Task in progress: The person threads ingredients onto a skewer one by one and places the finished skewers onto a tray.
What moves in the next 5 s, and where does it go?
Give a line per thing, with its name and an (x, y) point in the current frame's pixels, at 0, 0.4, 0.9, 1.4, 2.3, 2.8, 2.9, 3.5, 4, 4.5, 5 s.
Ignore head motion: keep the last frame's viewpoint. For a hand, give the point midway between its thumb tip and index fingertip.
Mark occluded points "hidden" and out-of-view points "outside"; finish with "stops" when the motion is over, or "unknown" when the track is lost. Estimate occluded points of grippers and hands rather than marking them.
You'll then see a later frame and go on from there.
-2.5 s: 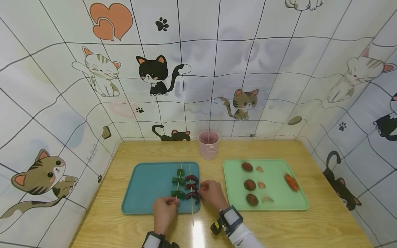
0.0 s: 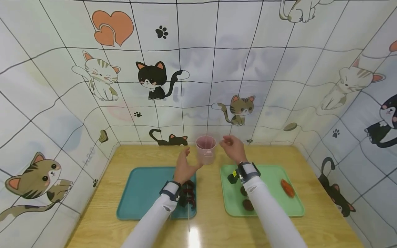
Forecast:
wooden skewer stick: hidden hidden (211, 141) (214, 140) (228, 141) (230, 163) (226, 167) (214, 184) (209, 184) (203, 183) (199, 180)
left hand: (198, 155) (204, 147) (208, 146) (207, 147) (197, 150) (206, 170) (209, 174) (207, 197) (201, 201) (190, 203) (185, 204)
right hand: (225, 140) (220, 130) (218, 131) (223, 131) (241, 130) (238, 157) (235, 162) (223, 176) (219, 178) (237, 167) (245, 169)

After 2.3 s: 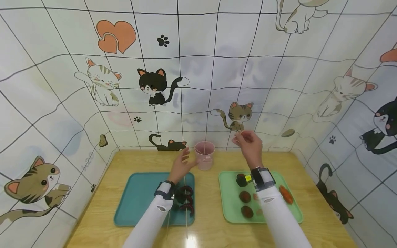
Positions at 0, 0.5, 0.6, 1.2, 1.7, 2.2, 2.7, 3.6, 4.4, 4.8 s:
wooden skewer stick: (227, 146) (228, 168) (225, 172) (213, 189) (208, 189) (201, 188) (198, 185) (198, 187) (205, 194) (207, 194)
brown mushroom cap: (242, 177) (242, 177) (242, 177) (242, 177) (242, 177) (242, 177) (242, 177) (242, 172) (232, 172) (227, 175)
left hand: (196, 154) (205, 174) (207, 179) (206, 202) (200, 206) (188, 208) (183, 209) (184, 212) (192, 215) (193, 217)
right hand: (239, 135) (236, 162) (233, 167) (222, 181) (217, 182) (235, 172) (244, 174) (241, 172) (235, 170) (233, 172)

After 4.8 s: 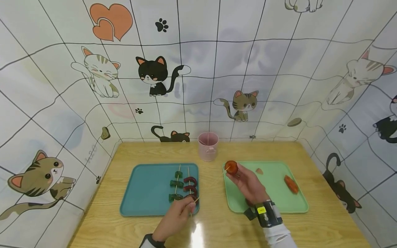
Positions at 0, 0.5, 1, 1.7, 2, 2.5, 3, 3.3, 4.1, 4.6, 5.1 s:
wooden skewer stick: (210, 187) (210, 186) (210, 188) (208, 190) (207, 192) (208, 194) (205, 188) (198, 186) (191, 179) (191, 177) (196, 176)
brown mushroom cap: (231, 167) (232, 168) (228, 171) (208, 191) (206, 194) (205, 197) (199, 196) (193, 193) (185, 188) (187, 185) (191, 183)
brown mushroom cap: (249, 187) (249, 187) (249, 187) (249, 187) (249, 187) (249, 187) (249, 187) (249, 187) (249, 186) (249, 184) (246, 171)
left hand: (196, 209) (195, 209) (195, 209) (199, 210) (198, 212) (197, 214) (194, 211) (188, 207) (181, 202) (183, 199) (187, 196)
right hand: (237, 164) (236, 162) (233, 170) (213, 191) (211, 194) (209, 197) (210, 192) (224, 182) (249, 185) (248, 186) (243, 171)

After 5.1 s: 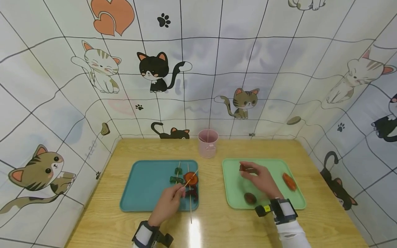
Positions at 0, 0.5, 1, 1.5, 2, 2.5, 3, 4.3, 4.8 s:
wooden skewer stick: (196, 173) (207, 177) (211, 180) (211, 181) (211, 181) (210, 183) (207, 183) (199, 181) (200, 181)
brown mushroom cap: (191, 179) (201, 183) (205, 187) (205, 188) (205, 187) (204, 189) (201, 188) (193, 187) (195, 187)
brown mushroom cap: (246, 168) (238, 161) (232, 160) (232, 162) (224, 169) (215, 179) (211, 180) (202, 178) (204, 179)
brown mushroom cap: (250, 198) (250, 198) (250, 198) (250, 198) (250, 198) (250, 198) hidden (249, 196) (249, 187)
left hand: (187, 192) (195, 197) (199, 201) (199, 201) (199, 202) (198, 203) (195, 203) (187, 201) (188, 200)
right hand: (242, 168) (242, 157) (238, 157) (240, 162) (230, 169) (221, 178) (229, 175) (251, 201) (247, 190)

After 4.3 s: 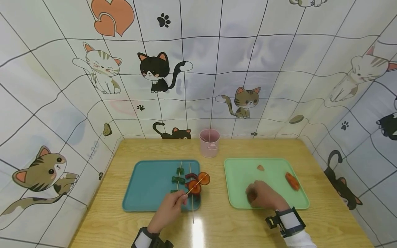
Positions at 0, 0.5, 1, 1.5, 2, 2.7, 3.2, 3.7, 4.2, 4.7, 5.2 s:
wooden skewer stick: (200, 181) (202, 181) (205, 182) (212, 185) (213, 185) (213, 185) (213, 185) (212, 187) (210, 186) (195, 176) (172, 174)
brown mushroom cap: (195, 187) (196, 187) (199, 188) (204, 192) (204, 193) (204, 194) (204, 194) (202, 195) (201, 194) (189, 187) (169, 184)
brown mushroom cap: (203, 178) (206, 179) (208, 180) (214, 183) (214, 184) (215, 185) (215, 185) (213, 187) (211, 185) (195, 176) (172, 174)
brown mushroom cap: (251, 196) (251, 187) (245, 172) (238, 169) (233, 167) (232, 169) (231, 170) (224, 176) (220, 176) (201, 165) (175, 163)
left hand: (189, 201) (190, 201) (193, 202) (197, 206) (197, 207) (197, 207) (197, 207) (195, 208) (194, 208) (186, 201) (171, 197)
right hand: (253, 201) (249, 190) (244, 172) (241, 167) (237, 166) (239, 168) (238, 170) (232, 176) (226, 174) (213, 179) (204, 185)

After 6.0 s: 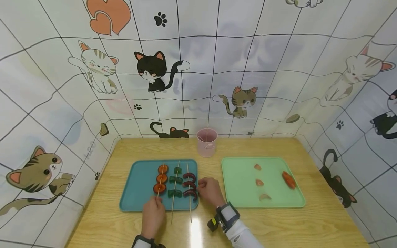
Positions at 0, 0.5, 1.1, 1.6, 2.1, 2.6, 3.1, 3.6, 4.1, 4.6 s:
wooden skewer stick: (207, 135) (207, 135) (207, 135) (207, 135) (207, 135) (207, 135) (207, 133) (209, 134) (213, 134) (220, 130)
left hand: (161, 201) (161, 207) (161, 202) (169, 177) (189, 154) (200, 141) (209, 140) (207, 141) (208, 141) (201, 139)
right hand: (200, 186) (200, 186) (200, 187) (211, 167) (223, 139) (218, 128) (210, 125) (213, 126) (219, 127) (228, 121)

